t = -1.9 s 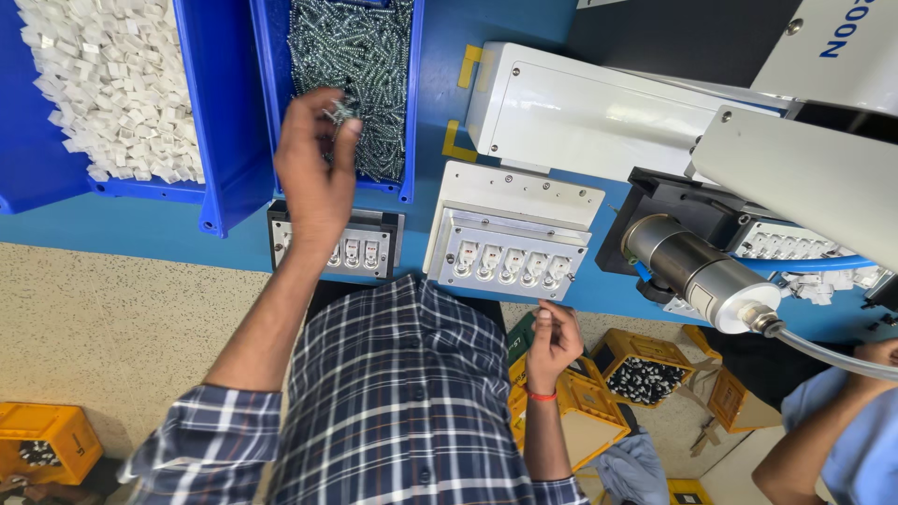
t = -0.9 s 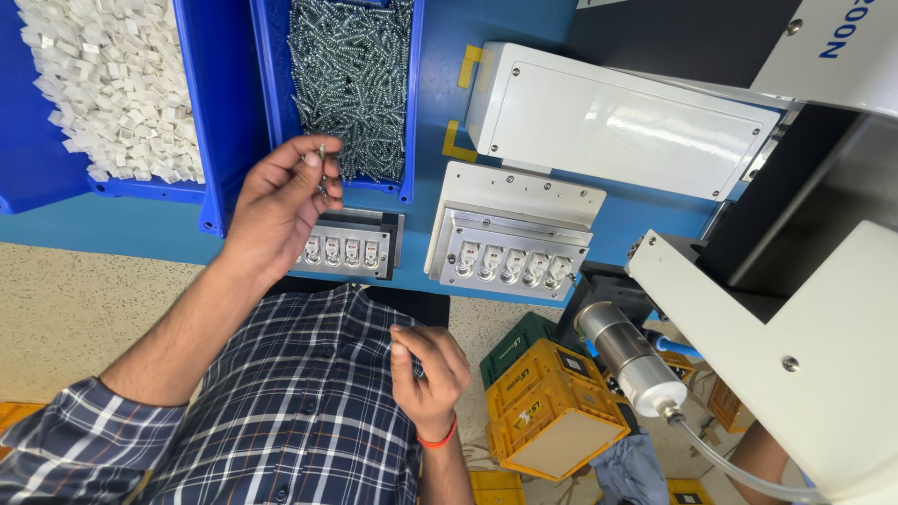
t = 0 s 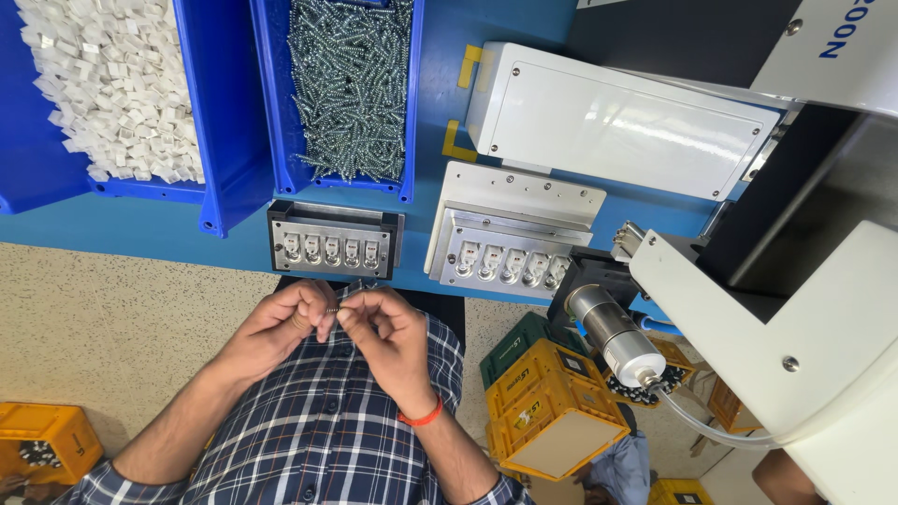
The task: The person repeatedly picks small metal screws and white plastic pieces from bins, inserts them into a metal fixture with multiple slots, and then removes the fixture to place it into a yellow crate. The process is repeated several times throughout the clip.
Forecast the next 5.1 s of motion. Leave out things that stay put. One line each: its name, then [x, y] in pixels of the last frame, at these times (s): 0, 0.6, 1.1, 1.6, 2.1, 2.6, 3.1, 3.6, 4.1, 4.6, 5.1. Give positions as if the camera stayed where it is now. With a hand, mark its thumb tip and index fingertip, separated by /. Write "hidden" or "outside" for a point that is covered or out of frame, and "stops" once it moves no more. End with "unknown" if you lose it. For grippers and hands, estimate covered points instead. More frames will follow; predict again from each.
bunch of metal screws: [323, 310] [283, 287] [308, 297] [295, 286] [298, 287] [292, 286] [302, 283] [295, 280] [309, 287] [277, 267] [286, 275]
left hand: [313, 307]/[317, 323] [292, 290]/[305, 280] [321, 308]/[337, 278] [301, 296]/[316, 273] [299, 293]/[307, 281] [296, 290]/[309, 283] [303, 291]/[317, 280] [298, 286]/[309, 274] [311, 296]/[319, 279] [283, 274]/[295, 258] [282, 288]/[284, 269]
right hand: [342, 316]/[345, 305] [374, 263]/[376, 253] [329, 313]/[329, 302] [361, 266]/[357, 253] [356, 269]/[355, 253] [360, 266]/[356, 251] [355, 267]/[354, 255] [358, 267]/[357, 254] [317, 298]/[323, 286] [334, 270]/[337, 261] [302, 288]/[301, 265]

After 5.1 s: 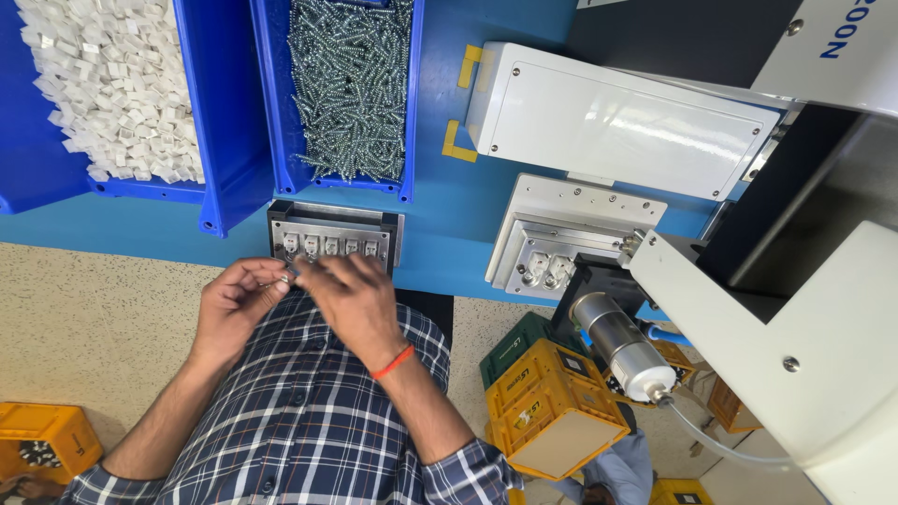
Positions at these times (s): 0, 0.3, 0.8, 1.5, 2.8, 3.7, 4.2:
bunch of metal screws: [285, 275] [286, 285] [267, 289] [274, 286] hidden hidden hidden
handful of small white plastic pieces: hidden hidden hidden hidden hidden [62, 105] [228, 319]
left hand: [281, 288]/[282, 268] [283, 291]/[287, 270] [261, 289]/[264, 274] [272, 287]/[273, 272] [204, 125]/[166, 66] [28, 96]/[39, 101] [234, 324]/[251, 307]
right hand: [301, 288]/[300, 264] [295, 298]/[297, 288] [310, 272]/[313, 264] [290, 290]/[276, 274] [323, 319]/[332, 300] [322, 331]/[329, 308] [240, 342]/[280, 308]

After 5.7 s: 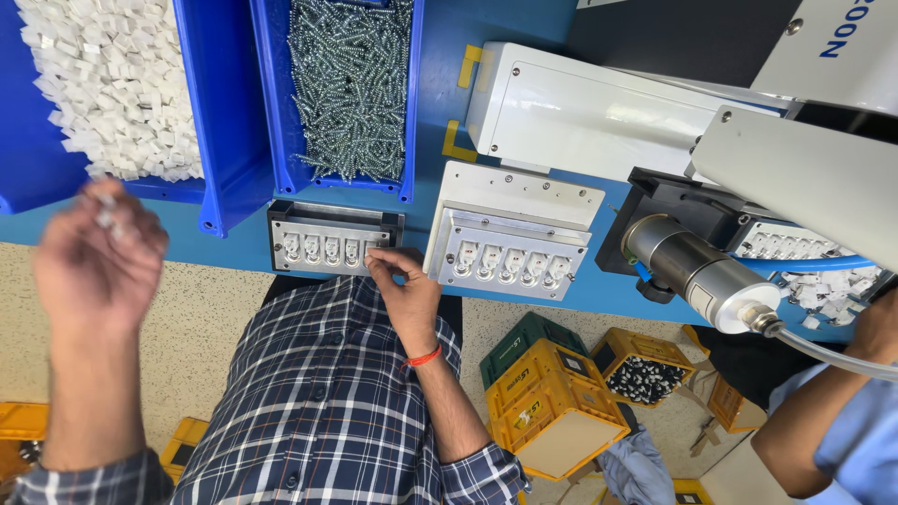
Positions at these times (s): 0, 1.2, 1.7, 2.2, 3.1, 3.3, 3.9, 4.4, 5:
handful of small white plastic pieces: [108, 215] [302, 289] [290, 279] [285, 283] [277, 283] [266, 283] [272, 276] stops
left hand: [98, 206]/[110, 213] [314, 291]/[322, 280] [287, 275]/[309, 265] [284, 285]/[301, 275] [274, 276]/[299, 267] [261, 268]/[285, 271] [264, 278]/[275, 268] [269, 280]/[277, 271] [272, 277]/[288, 259]
right hand: [370, 262]/[372, 252] [323, 303]/[324, 282] [352, 262]/[349, 251] [353, 252]/[349, 244] [331, 257]/[330, 247] [329, 254]/[329, 245] [332, 250]/[329, 244] [331, 249]/[329, 243] [312, 261]/[306, 250]

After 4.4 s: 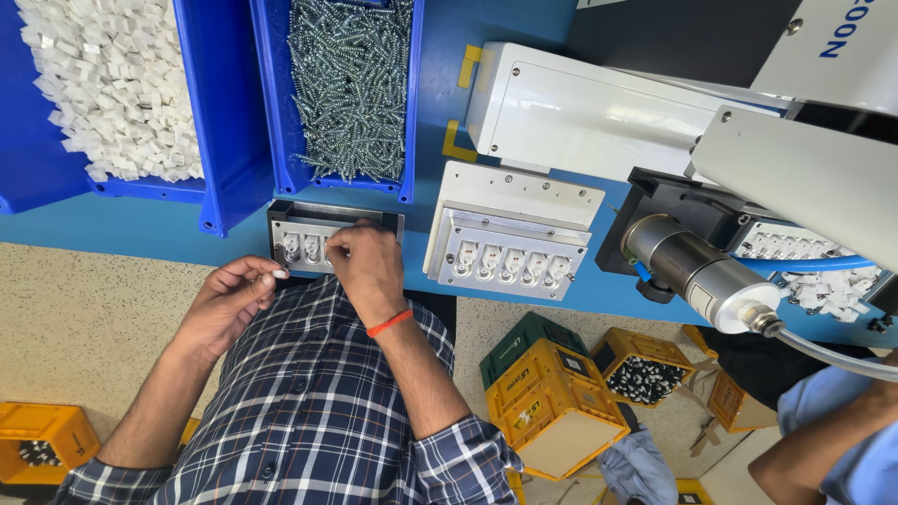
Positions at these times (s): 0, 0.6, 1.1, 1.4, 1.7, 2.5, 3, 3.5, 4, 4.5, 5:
handful of small white plastic pieces: [278, 275] [272, 271] [250, 278] [243, 278] [248, 265] [245, 267] [245, 268] [251, 271] [173, 241] hidden hidden
left hand: [269, 278]/[277, 269] [272, 275]/[288, 258] [245, 263]/[264, 258] [231, 259]/[254, 266] [238, 263]/[255, 259] [246, 270]/[253, 257] [244, 274]/[251, 258] [244, 274]/[251, 263] [173, 246]/[180, 230] [124, 230]/[118, 226] [285, 258]/[283, 237]
right hand: [331, 248]/[329, 242] [312, 260]/[307, 249] [308, 252]/[307, 242] [307, 257]/[305, 249] [311, 250]/[307, 246] [310, 249]/[310, 249] [306, 244]/[306, 246] [302, 250]/[295, 252] [300, 255]/[290, 246] [291, 247]/[288, 240] [318, 254]/[313, 241]

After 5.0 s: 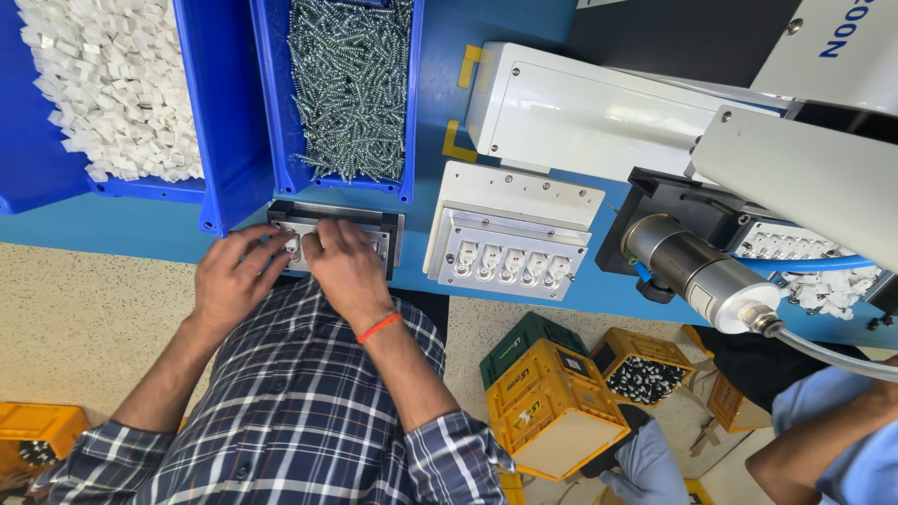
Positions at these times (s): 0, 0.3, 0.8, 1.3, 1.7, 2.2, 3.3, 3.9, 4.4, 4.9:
five-slot metal fixture plate: [512, 262] [512, 262] [512, 262] [512, 262] [512, 262] [512, 262] [430, 332] [345, 259] [343, 251] [340, 247]
five-slot metal fixture plate: [794, 245] [794, 245] [794, 245] [794, 245] [794, 245] [794, 245] [794, 245] [583, 322] [519, 267] [519, 262]
bunch of white plastic switch parts: [295, 247] [346, 258] [300, 263] [252, 266] hidden hidden hidden hidden hidden hidden
left hand: [286, 257]/[284, 236] [253, 291]/[255, 248] [308, 281]/[310, 257] [210, 255]/[248, 246] [111, 256]/[103, 244] [135, 256]/[108, 241] [388, 338]/[417, 296] [337, 289]/[347, 230] [338, 276]/[348, 221] [327, 260]/[350, 217]
right hand: [318, 253]/[314, 240] [333, 281]/[343, 250] [374, 271]/[368, 254] [235, 309]/[235, 277] [624, 283]/[622, 269] [329, 255]/[317, 224] [686, 244]/[709, 221] [563, 340]/[594, 296] [506, 296]/[516, 232] [510, 317]/[541, 248]

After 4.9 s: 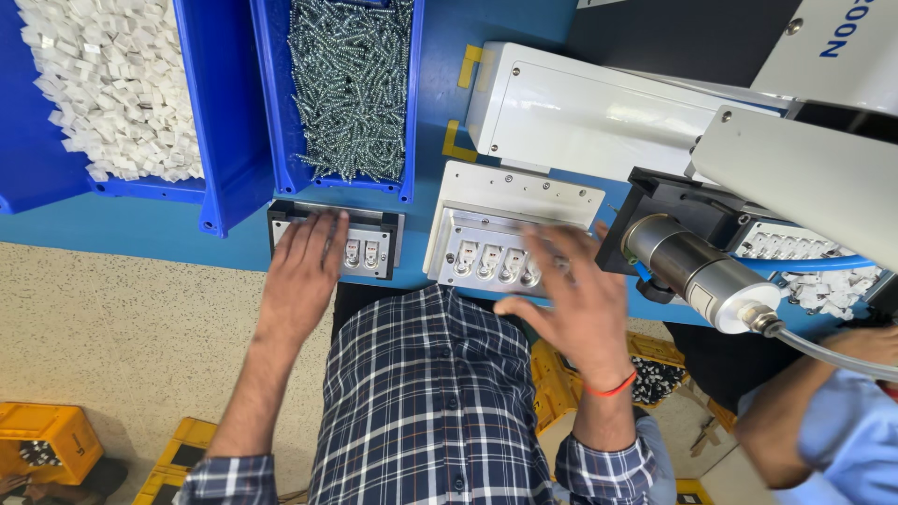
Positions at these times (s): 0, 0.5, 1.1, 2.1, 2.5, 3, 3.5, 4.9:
bunch of metal screws: hidden hidden hidden [347, 129] [336, 134] [349, 131] [344, 108] [334, 309]
left hand: [321, 260]/[344, 217] [363, 310]/[366, 295] [374, 126]/[377, 113] [340, 119]/[351, 100] [317, 100]/[338, 111] [347, 126]/[359, 113] [348, 119]/[358, 99] [331, 323]/[332, 300]
right hand: [504, 315]/[534, 246] [837, 70]/[896, 42] [619, 292]/[639, 281] [498, 335]/[505, 326] [450, 334]/[451, 325] [423, 330]/[420, 323] [423, 331]/[420, 324] [337, 318]/[348, 299]

